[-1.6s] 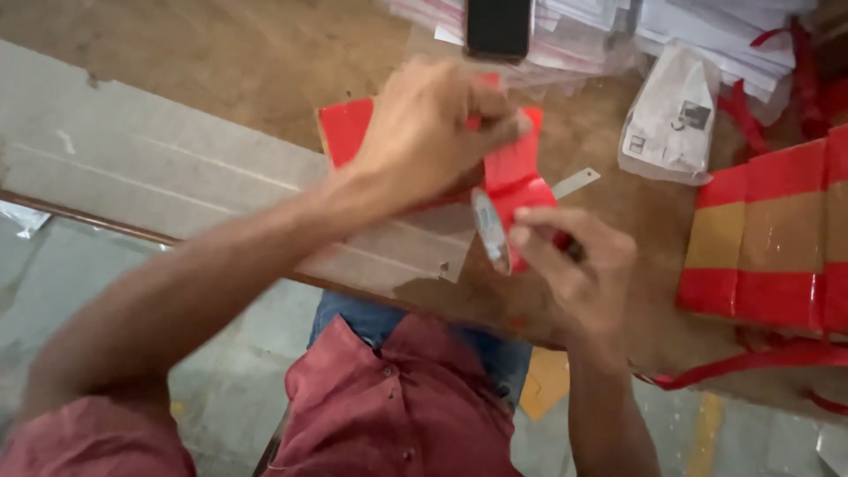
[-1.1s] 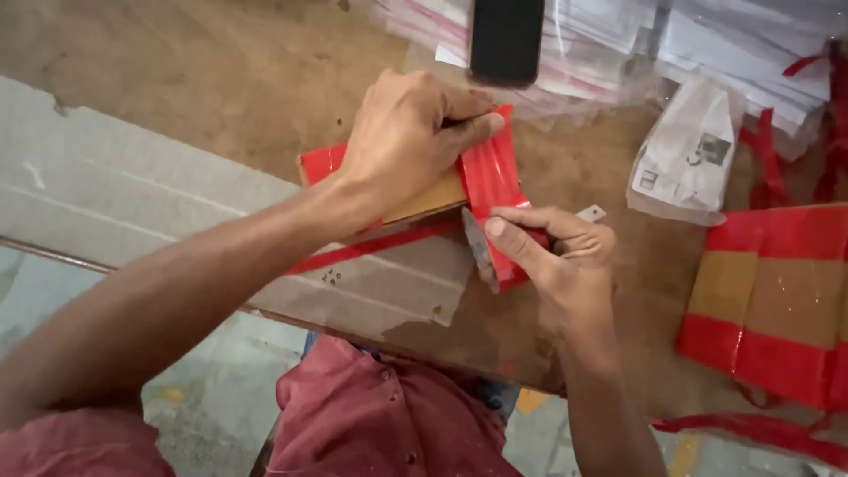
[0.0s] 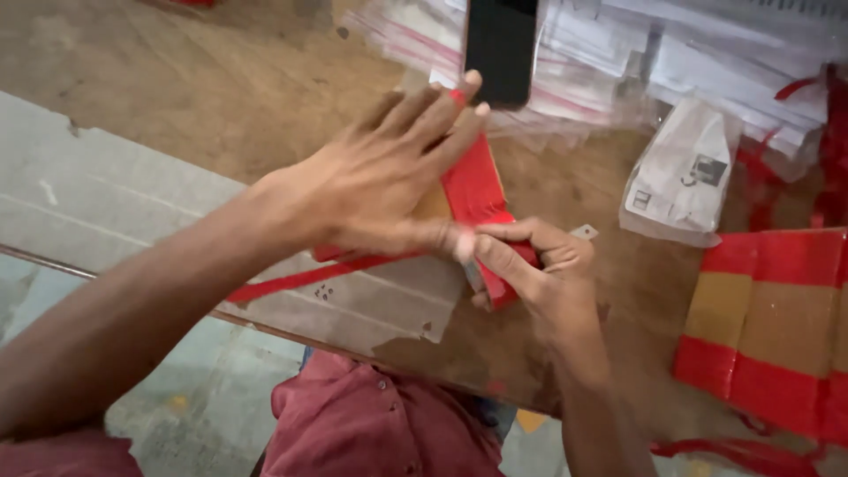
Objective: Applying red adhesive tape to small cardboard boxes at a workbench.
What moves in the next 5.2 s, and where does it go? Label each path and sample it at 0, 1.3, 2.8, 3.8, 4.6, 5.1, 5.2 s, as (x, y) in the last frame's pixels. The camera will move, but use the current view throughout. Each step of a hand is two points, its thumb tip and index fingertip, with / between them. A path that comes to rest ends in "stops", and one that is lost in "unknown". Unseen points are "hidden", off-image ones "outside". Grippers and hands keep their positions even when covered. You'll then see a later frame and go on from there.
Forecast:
small cardboard box with red tape bands: (417, 199) (366, 175) (362, 149) stops
roll of red tape: (501, 265) (468, 236) (468, 228) (471, 229) (483, 234) stops
metal cutter blade: (580, 235) hidden (522, 169) (431, 124) (436, 166) (431, 170) (451, 162)
left hand: (463, 221)/(475, 102) (429, 208)/(441, 90) (495, 276)/(396, 201) (476, 228)/(453, 174) (455, 172)/(474, 183) (458, 178)/(474, 191) (461, 177)/(475, 189)
right hand: (484, 243)/(480, 235) (471, 184)/(455, 193) (518, 182)/(522, 154) (461, 143)/(452, 105) (481, 180)/(479, 155) (481, 170)/(484, 153) (505, 163)/(505, 148)

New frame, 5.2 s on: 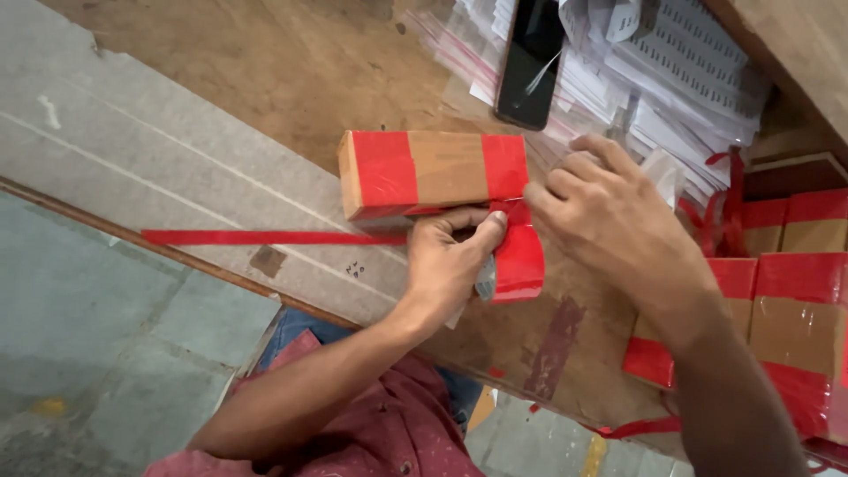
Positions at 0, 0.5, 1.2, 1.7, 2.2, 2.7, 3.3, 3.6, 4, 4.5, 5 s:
small cardboard box with red tape bands: (436, 170) (436, 170) (436, 170) (430, 212) (443, 207) (443, 207) (443, 207) (449, 209) (448, 204) (436, 161) (412, 134)
roll of red tape: (511, 266) (498, 286) (423, 314) (309, 326) (387, 354) (436, 329) (423, 316) (426, 316) (422, 310) (432, 255) (406, 227)
metal cutter blade: (519, 200) (532, 217) (551, 240) (551, 240) (551, 240) (551, 240) (551, 240) (551, 240) (551, 240) hidden hidden
left hand: (500, 215)/(506, 227) (494, 267)/(501, 247) (412, 297)/(416, 273) (284, 315)/(276, 298) (362, 331)/(362, 306) (409, 251)/(410, 235) (380, 202)/(366, 166) (405, 285)/(435, 242) (361, 297)/(410, 211) (388, 270)/(381, 161) (383, 239)/(296, 97)
right hand: (547, 210)/(549, 199) (561, 230)/(557, 201) (423, 365)/(501, 274) (420, 269)/(440, 192) (439, 339)/(477, 297) (428, 348)/(435, 332) (420, 329)/(423, 313) (421, 328)/(424, 314) (425, 321)/(429, 310) (435, 212)/(433, 199) (389, 163)/(371, 180)

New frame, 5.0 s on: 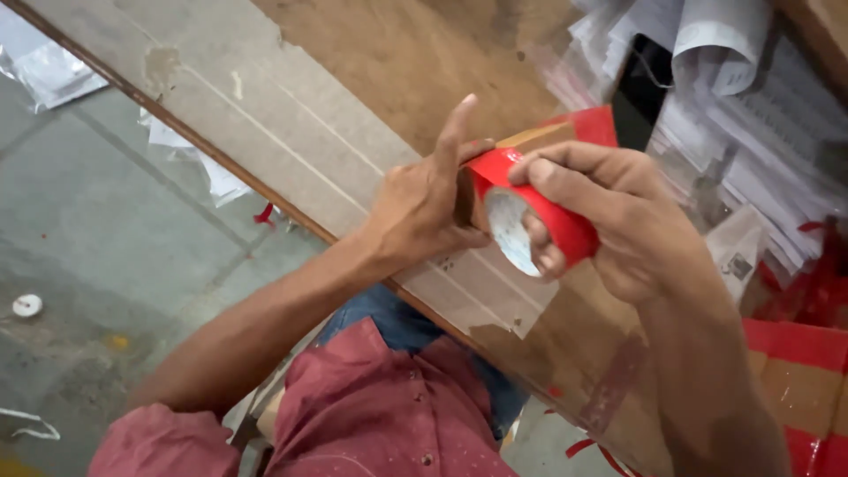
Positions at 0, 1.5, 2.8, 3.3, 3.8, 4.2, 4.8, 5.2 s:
small cardboard box with red tape bands: (537, 148) (554, 189) (530, 163) (526, 158) (521, 151) (517, 154) stops
roll of red tape: (537, 225) (511, 267) (498, 251) (503, 252) (510, 262) (516, 268) stops
metal cutter blade: hidden (562, 321) (509, 190) (504, 193) (500, 197) (500, 204) (506, 215) (489, 221)
left hand: (485, 236)/(458, 94) (457, 243)/(517, 185) (503, 248)/(467, 222) (516, 248)/(505, 251) (516, 245)/(499, 218) (492, 227)/(500, 243) (499, 232)/(505, 253) (495, 235)/(505, 249)
right hand: (545, 165)/(518, 177) (511, 394)/(569, 340) (540, 177)/(550, 171) (560, 204)/(525, 176) (560, 196)/(517, 181) (537, 196)/(529, 186) (539, 224)/(525, 204) (522, 223)/(508, 208)

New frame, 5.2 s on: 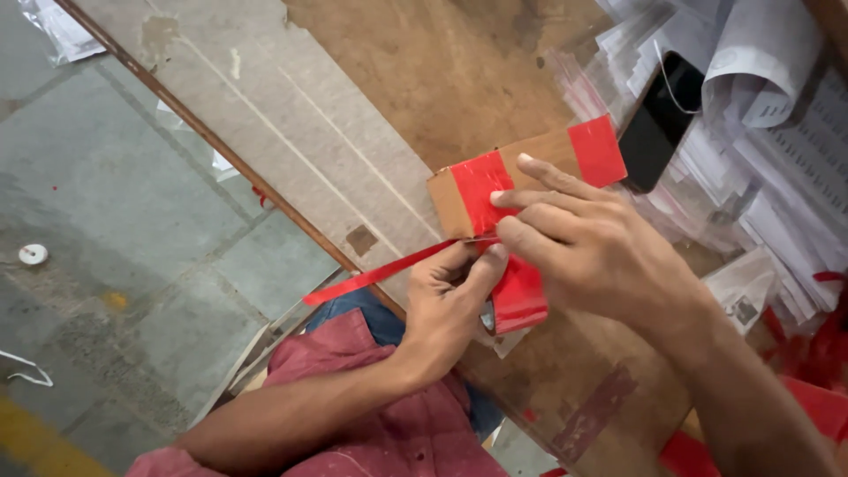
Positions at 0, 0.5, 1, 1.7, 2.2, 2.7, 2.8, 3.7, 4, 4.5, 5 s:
small cardboard box with red tape bands: (530, 172) (529, 172) (540, 166) (506, 112) outside outside outside outside outside outside outside
roll of red tape: (515, 291) (508, 312) (488, 330) (433, 319) (418, 299) (417, 302) (415, 300) (405, 309) (375, 306) (358, 283) (365, 301)
metal cutter blade: (488, 238) (568, 224) (533, 253) stops
left hand: (493, 250)/(502, 265) (496, 288)/(508, 282) (485, 340)/(498, 314) (439, 325)/(445, 310) (419, 312)/(426, 291) (420, 314)/(428, 294) (418, 314)/(423, 294) (412, 319)/(413, 302) (379, 321)/(378, 298) (363, 296)/(362, 277) (369, 313)/(368, 292)
right hand: (524, 244)/(511, 227) (613, 226)/(591, 212) (528, 240)/(563, 155) (452, 167)/(486, 74) (545, 49)/outside (459, 44)/outside (474, 16)/outside outside outside outside outside

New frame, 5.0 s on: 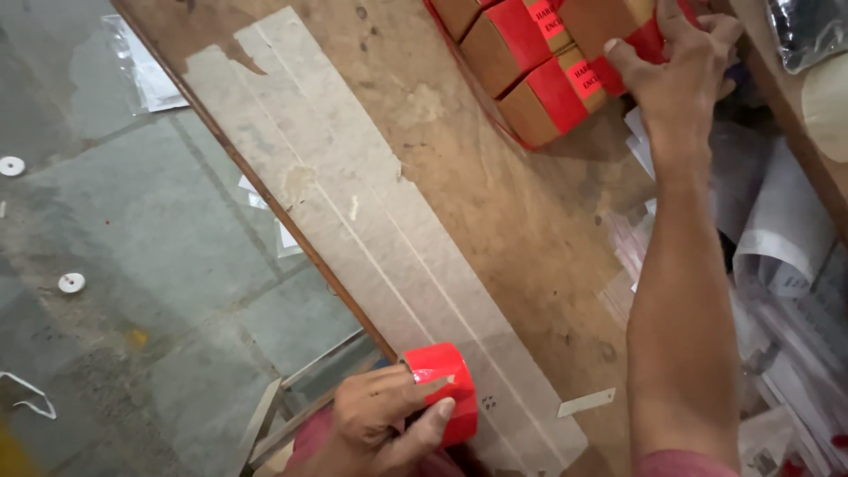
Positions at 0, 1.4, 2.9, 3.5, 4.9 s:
small cardboard box with red tape bands: (625, 24) outside (424, 40) (348, 75) hidden
roll of red tape: (440, 392) (405, 354) (446, 393) (450, 406) (457, 414)
left hand: (445, 408)/(448, 388) (411, 371)/(412, 347) (453, 403)/(454, 388) (457, 416)/(458, 399) (468, 407)/(470, 394)
right hand: (614, 51)/outside outside (415, 111)/(450, 41) (331, 169)/(271, 112) (475, 403)/(465, 374)

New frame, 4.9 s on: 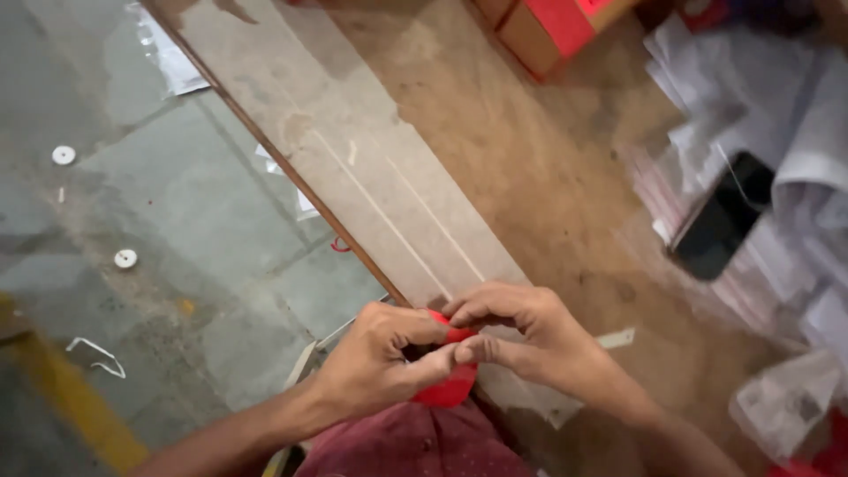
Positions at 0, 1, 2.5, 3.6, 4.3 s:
roll of red tape: (445, 364) (445, 414) (523, 472) hidden (528, 473)
red-taped cardboard box with hardware label: hidden hidden outside (666, 475) (673, 461)
left hand: (454, 356)/(457, 345) (464, 411)/(428, 332) outside (518, 436)/(576, 385) (579, 431)/(615, 424)
right hand: (464, 354)/(453, 326) (493, 358)/(514, 342) outside outside outside

